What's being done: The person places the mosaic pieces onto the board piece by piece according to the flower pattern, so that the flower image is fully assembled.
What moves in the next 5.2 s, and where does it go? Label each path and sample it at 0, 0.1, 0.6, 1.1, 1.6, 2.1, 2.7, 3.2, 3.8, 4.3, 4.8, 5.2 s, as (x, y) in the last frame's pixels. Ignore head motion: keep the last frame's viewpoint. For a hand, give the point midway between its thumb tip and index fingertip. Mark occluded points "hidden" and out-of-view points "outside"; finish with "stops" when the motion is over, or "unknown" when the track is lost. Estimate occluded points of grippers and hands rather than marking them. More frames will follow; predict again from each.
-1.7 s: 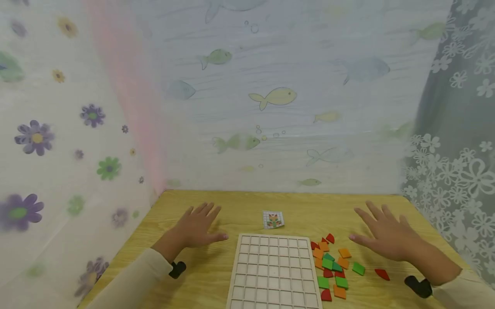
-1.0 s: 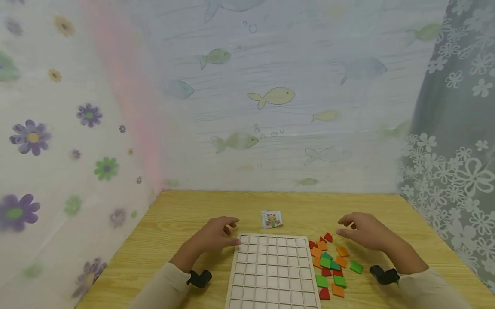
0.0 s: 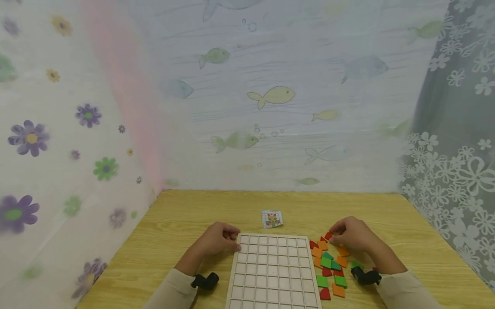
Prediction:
red quarter-circle tile: (329, 236) (329, 236) (326, 237) (327, 235) (321, 233) (309, 236) (294, 241) (284, 246) (282, 251) stops
right hand: (326, 237) (326, 237) (326, 237) (327, 237) (321, 236) (308, 234) (293, 237) (283, 242) (278, 247) (278, 248) (277, 246) (287, 233)

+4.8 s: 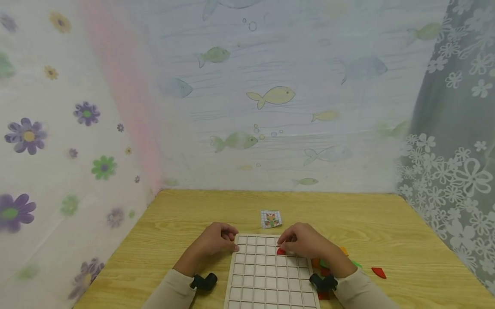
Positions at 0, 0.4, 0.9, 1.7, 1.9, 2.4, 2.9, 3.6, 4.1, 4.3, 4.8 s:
red triangle tile: (320, 240) (320, 240) (320, 240) (320, 240) (320, 240) (322, 240) (324, 239) (321, 239) (313, 237) (307, 238) (295, 239)
right hand: (276, 246) (286, 233) (299, 226) (315, 240) (317, 242) (319, 242) (320, 239) (318, 237) (309, 235) (303, 234) (292, 235)

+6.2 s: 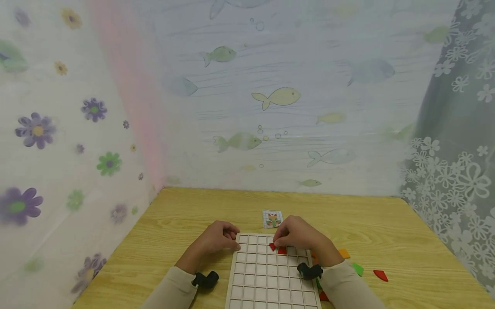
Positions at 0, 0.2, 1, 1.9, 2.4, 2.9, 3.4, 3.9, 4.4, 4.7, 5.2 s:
right hand: (271, 243) (270, 245) (269, 247) (270, 246) (272, 243) (283, 241) (294, 241) (304, 242) (308, 241) stops

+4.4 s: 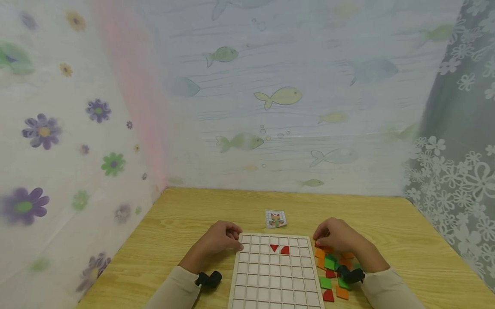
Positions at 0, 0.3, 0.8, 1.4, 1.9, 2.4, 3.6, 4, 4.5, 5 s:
red quarter-circle tile: (316, 243) (318, 243) (317, 241) (313, 240) (306, 239) (298, 238) (274, 242) (269, 245) (265, 248) (264, 250)
right hand: (312, 241) (313, 244) (313, 243) (309, 239) (300, 237) (291, 236) (270, 238) (266, 241) (262, 245) (261, 247)

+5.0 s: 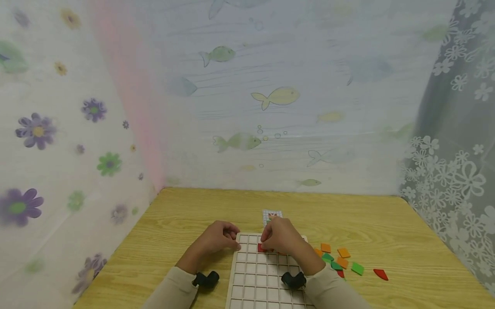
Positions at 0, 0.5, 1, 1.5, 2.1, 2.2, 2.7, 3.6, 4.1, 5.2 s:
orange square tile: (343, 252) (343, 252) (343, 252) (343, 252) (343, 252) (343, 252) (343, 252) (343, 252) (343, 252) (335, 246)
right hand: (258, 245) (258, 246) (258, 246) (262, 240) (279, 236) (284, 236) (302, 238) (330, 243) (342, 249) (334, 248)

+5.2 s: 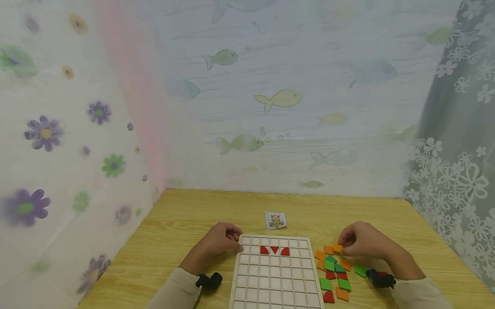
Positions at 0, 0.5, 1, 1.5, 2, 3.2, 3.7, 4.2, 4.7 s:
orange square tile: (338, 248) (324, 247) (314, 249) (304, 252) (297, 254) (287, 259) stops
right hand: (336, 250) (322, 248) (311, 249) (302, 252) (296, 254) (285, 260) stops

